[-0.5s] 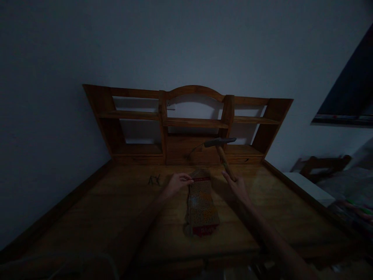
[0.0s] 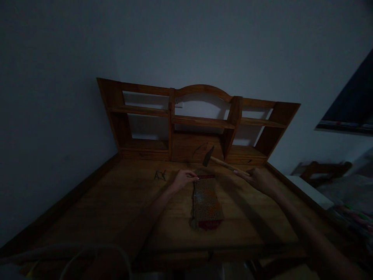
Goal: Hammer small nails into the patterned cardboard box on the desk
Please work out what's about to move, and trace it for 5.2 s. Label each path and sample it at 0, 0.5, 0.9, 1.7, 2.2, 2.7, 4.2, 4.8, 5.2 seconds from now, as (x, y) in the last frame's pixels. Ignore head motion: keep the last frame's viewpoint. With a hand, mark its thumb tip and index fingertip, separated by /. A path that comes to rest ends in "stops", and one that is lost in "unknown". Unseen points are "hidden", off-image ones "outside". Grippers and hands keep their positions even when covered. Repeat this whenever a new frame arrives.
hammer with wooden handle: (224, 164) (225, 166) (229, 175) (232, 175) (230, 180) (230, 181) (230, 180) (228, 178) (224, 169)
left hand: (199, 179)/(197, 178) (199, 177)/(196, 177) (194, 203)/(195, 204) (199, 199)/(199, 198) (196, 174)/(194, 177) (198, 175)/(196, 177) (201, 178)/(199, 178) stops
right hand: (237, 173)/(250, 184) (236, 178)/(249, 192) (239, 192)/(249, 209) (244, 195)/(253, 212) (241, 195)/(249, 213) (241, 195)/(249, 215) (242, 195)/(248, 215) (237, 190)/(246, 206) (235, 183)/(246, 198)

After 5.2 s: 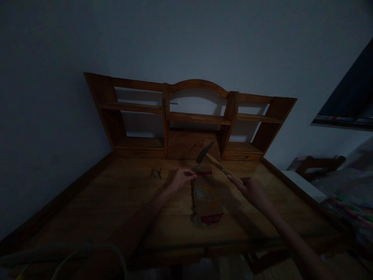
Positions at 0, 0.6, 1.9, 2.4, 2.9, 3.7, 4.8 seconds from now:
hammer with wooden handle: (219, 166) (215, 176) hidden (229, 155) (232, 153) (219, 163) hidden
small nail: hidden hidden hidden hidden (160, 173) (196, 177) (196, 178)
left hand: (197, 176)/(196, 176) (197, 177)/(195, 177) (169, 165)/(170, 164) (163, 172)/(157, 177) (168, 168)/(166, 170) (196, 177)/(196, 178) (197, 179)/(197, 180)

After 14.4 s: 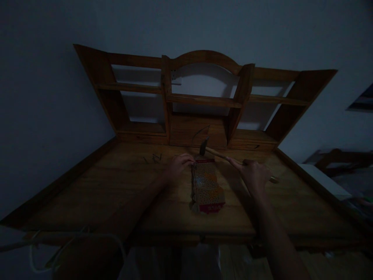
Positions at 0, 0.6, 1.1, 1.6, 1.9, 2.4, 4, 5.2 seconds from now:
hammer with wooden handle: (224, 157) (225, 157) (223, 159) (227, 155) (232, 151) (229, 151) (226, 153) (227, 154)
patterned cardboard box: (207, 185) (207, 185) (207, 185) (207, 185) (207, 185) (207, 185) (203, 186) (214, 189)
left hand: (194, 163)/(196, 164) (199, 168)/(198, 167) (199, 169)/(197, 168) unknown
right hand: (233, 159)/(244, 167) (232, 160)/(242, 166) (233, 161)/(244, 166) (236, 158)/(248, 165) (239, 156)/(246, 165) (238, 156)/(244, 165) stops

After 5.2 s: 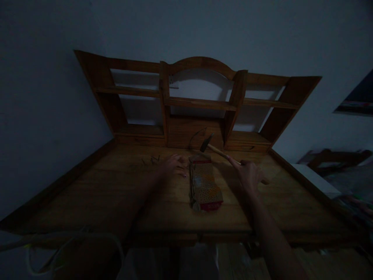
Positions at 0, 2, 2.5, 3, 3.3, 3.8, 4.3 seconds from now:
hammer with wooden handle: (223, 155) (220, 156) (218, 156) (219, 156) (219, 156) (220, 155) (236, 147)
small nail: hidden hidden hidden hidden (164, 152) (197, 169) (198, 170)
left hand: (186, 176)/(187, 169) (185, 166)/(185, 166) unknown
right hand: (232, 159)/(240, 167) (222, 160)/(225, 170) (221, 161)/(224, 173) (221, 160)/(224, 172) (221, 161)/(225, 173) (223, 158)/(225, 172) (241, 153)/(244, 167)

